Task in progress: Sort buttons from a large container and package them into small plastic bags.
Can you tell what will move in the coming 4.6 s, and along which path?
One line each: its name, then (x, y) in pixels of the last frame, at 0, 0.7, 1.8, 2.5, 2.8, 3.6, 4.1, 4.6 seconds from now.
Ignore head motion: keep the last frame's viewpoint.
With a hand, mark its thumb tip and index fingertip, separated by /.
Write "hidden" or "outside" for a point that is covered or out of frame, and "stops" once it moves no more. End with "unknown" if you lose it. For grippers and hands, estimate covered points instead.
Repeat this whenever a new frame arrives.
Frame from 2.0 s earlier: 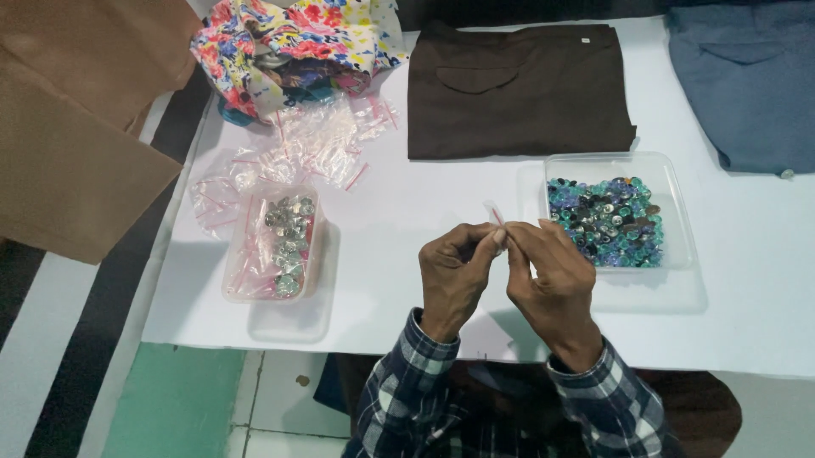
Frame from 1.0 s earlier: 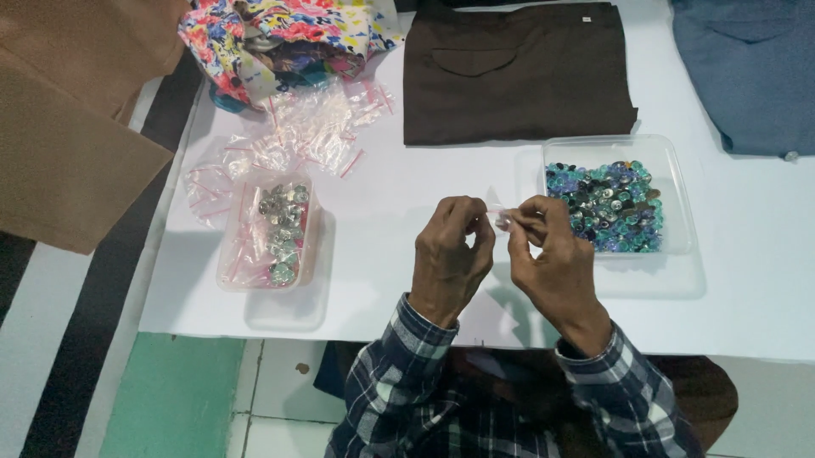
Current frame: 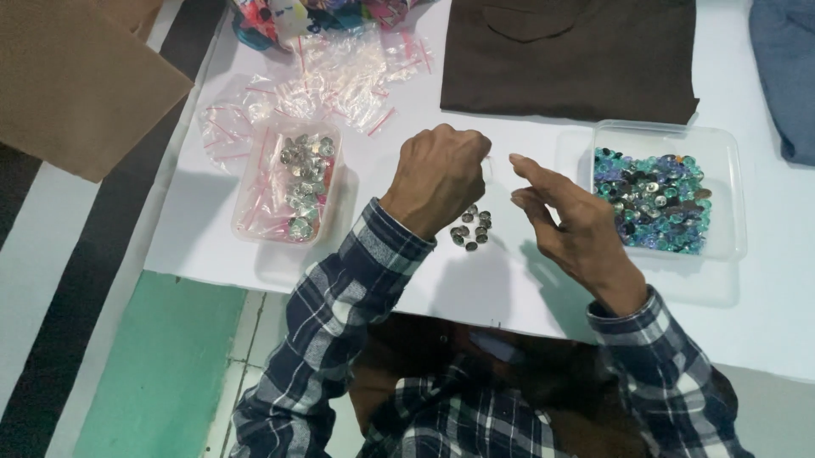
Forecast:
small clear zip bag: (485, 167) (477, 145) (469, 135) (482, 147) (475, 148) (476, 150) (465, 138) (463, 151)
round metallic button: (484, 218) (482, 219) hidden (486, 138) hidden hidden hidden hidden
left hand: (463, 161)/(469, 170) (456, 145)/(473, 142) (454, 127)/(467, 124) (467, 135)/(476, 143) (467, 134)/(482, 137) (471, 129)/(485, 127) (451, 125)/(463, 122) (453, 151)/(465, 144)
right hand: (519, 199)/(508, 170) (494, 232)/(481, 224) (495, 245)/(482, 233) (494, 146)/(487, 132) (490, 150)/(485, 136) (491, 160)/(489, 160) (498, 152)/(487, 125) (487, 230)/(468, 216)

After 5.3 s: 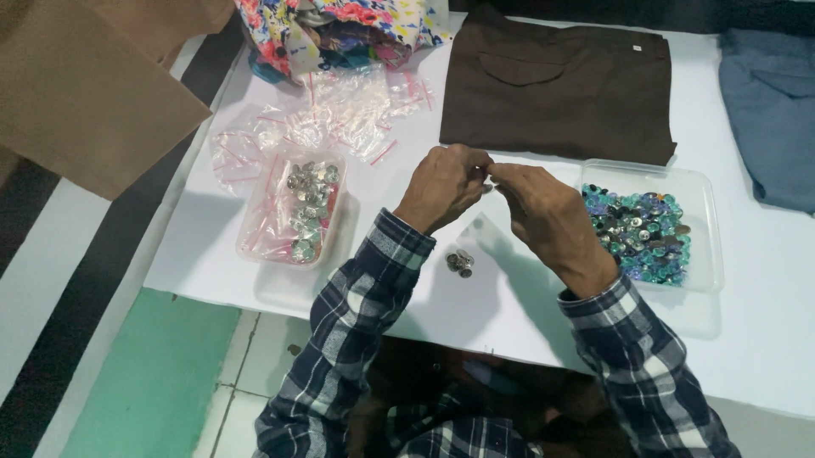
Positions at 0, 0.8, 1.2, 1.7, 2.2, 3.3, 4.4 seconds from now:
small clear zip bag: (486, 184) (482, 171) (462, 178) (467, 192) (480, 191) (465, 189) (469, 205)
round metallic button: (467, 261) (467, 261) (467, 261) (467, 261) (467, 261) (481, 248) (479, 189)
round metallic button: (462, 254) (462, 254) (464, 255) (480, 226) (501, 189) hidden hidden
left hand: (479, 171)/(490, 177) (466, 156)/(473, 163) (454, 165)/(462, 164) (460, 171)/(471, 169) (467, 180)/(477, 183) (457, 172)/(467, 172) (469, 181)/(478, 188)
right hand: (501, 183)/(487, 178) (506, 193)/(508, 165) (476, 260)/(470, 261) (482, 260)/(473, 257) (505, 195)/(507, 184) (490, 263)/(479, 249) (488, 192)/(478, 182)

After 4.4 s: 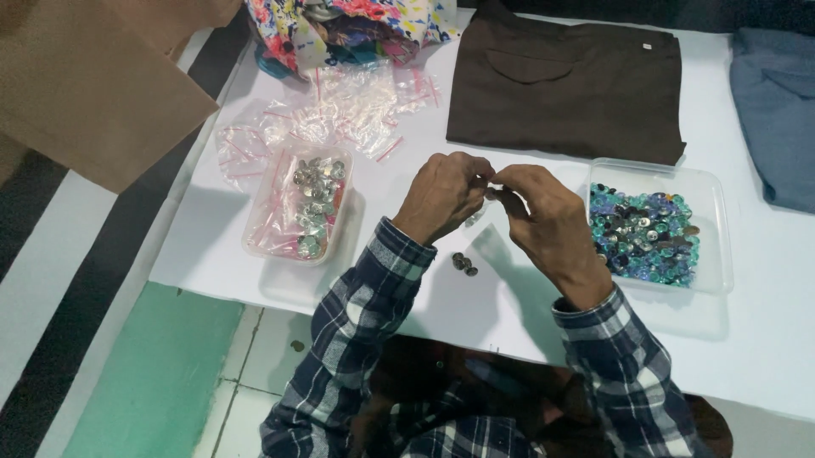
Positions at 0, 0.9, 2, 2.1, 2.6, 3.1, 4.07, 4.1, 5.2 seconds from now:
small clear zip bag: (479, 206) (466, 193) (483, 219) (481, 217) (461, 193) (470, 198) (490, 225) (490, 225) (502, 221)
round metallic button: (471, 271) (468, 267) (490, 207) (486, 205) hidden hidden hidden hidden hidden
round metallic button: (460, 265) (460, 265) (460, 265) (460, 265) (460, 265) (466, 258) (497, 209) (497, 209) hidden
left hand: (480, 182)/(488, 188) (460, 175)/(469, 177) (489, 188)/(500, 194) (485, 188)/(499, 193) (455, 167)/(467, 166) (461, 176)/(475, 174) (494, 196)/(514, 199) stops
right hand: (499, 193)/(489, 182) (480, 272)/(468, 262) (504, 208)/(490, 209) (497, 212)/(486, 214) (472, 255)/(470, 240) (472, 260)/(465, 256) (515, 226)/(495, 222) (517, 229)/(496, 224) (521, 222)/(523, 195)

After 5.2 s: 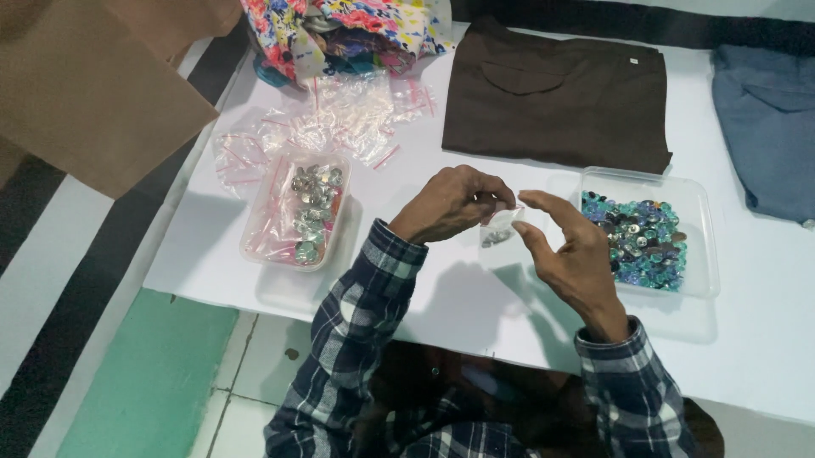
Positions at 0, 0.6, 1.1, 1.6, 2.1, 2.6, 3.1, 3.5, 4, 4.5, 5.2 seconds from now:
small clear zip bag: (499, 226) (501, 240) (466, 246) (312, 195) (308, 193) (318, 189) (316, 191) (313, 194) (311, 196) (313, 198) (341, 182)
left hand: (495, 204)/(514, 207) (499, 220)/(508, 210) (469, 225)/(476, 225) (278, 180)/(275, 174) (288, 192)/(282, 175) (296, 191)/(287, 173) (291, 198)/(284, 180) (291, 196)/(285, 188) (300, 194)/(290, 188) (300, 197)/(293, 196) (563, 221)/(572, 213)
right hand: (518, 227)/(519, 200) (507, 222)/(509, 211) (483, 226)/(483, 218) (332, 197)/(333, 173) (312, 222)/(306, 192) (321, 220)/(312, 185) (328, 220)/(313, 187) (326, 219)/(312, 185) (320, 222)/(305, 186) (323, 225)/(309, 190) (588, 210)/(582, 198)

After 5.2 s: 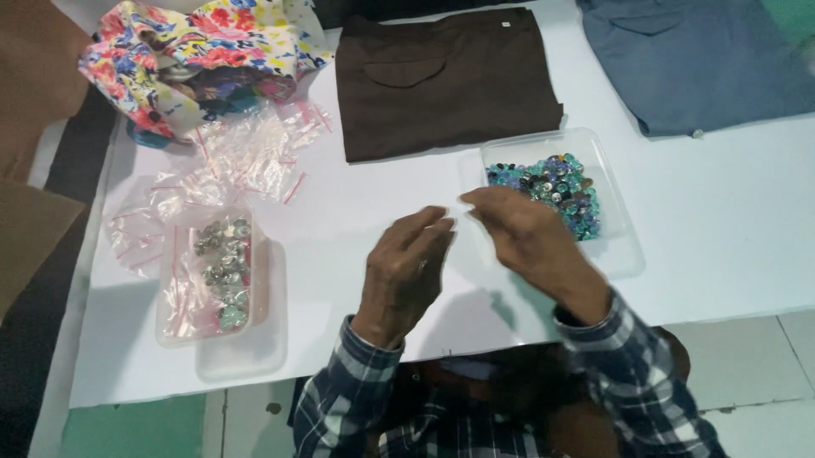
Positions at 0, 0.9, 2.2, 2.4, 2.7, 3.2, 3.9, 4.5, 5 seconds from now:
left hand: (450, 234)/(455, 225) (520, 181)/(530, 169) (520, 186)/(530, 177) (509, 186)/(525, 177) (506, 192)/(514, 182) (515, 181)/(527, 164) (540, 175)/(547, 165) (529, 169)/(541, 166) (534, 171)/(546, 165)
right hand: (471, 215)/(463, 205) (555, 170)/(547, 153) (562, 167)/(549, 154) (577, 183)/(554, 174) (562, 195)/(551, 185) (564, 193)/(555, 180) (576, 164)/(565, 160) (566, 185)/(559, 176) (570, 169)/(561, 162)

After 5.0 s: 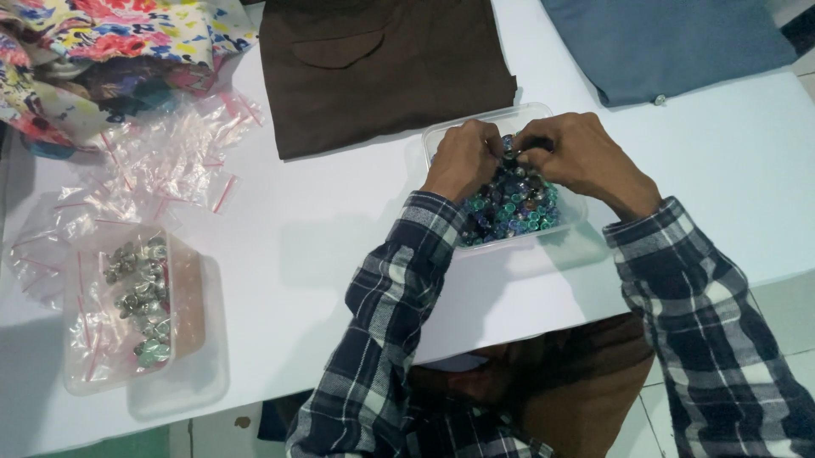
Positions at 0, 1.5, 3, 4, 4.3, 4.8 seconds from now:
dark buttons: hidden hidden (499, 154) (332, 213) (338, 206) (342, 198)
left hand: (490, 157)/(501, 150) (503, 163)/(507, 155) (496, 169)/(501, 160) (336, 219)/(329, 204) (343, 212)/(337, 192) (349, 206)/(346, 185)
right hand: (523, 155)/(514, 147) (544, 161)/(533, 145) (503, 162)/(497, 142) (345, 215)/(338, 206) (350, 208)/(344, 196) (356, 201)/(349, 193)

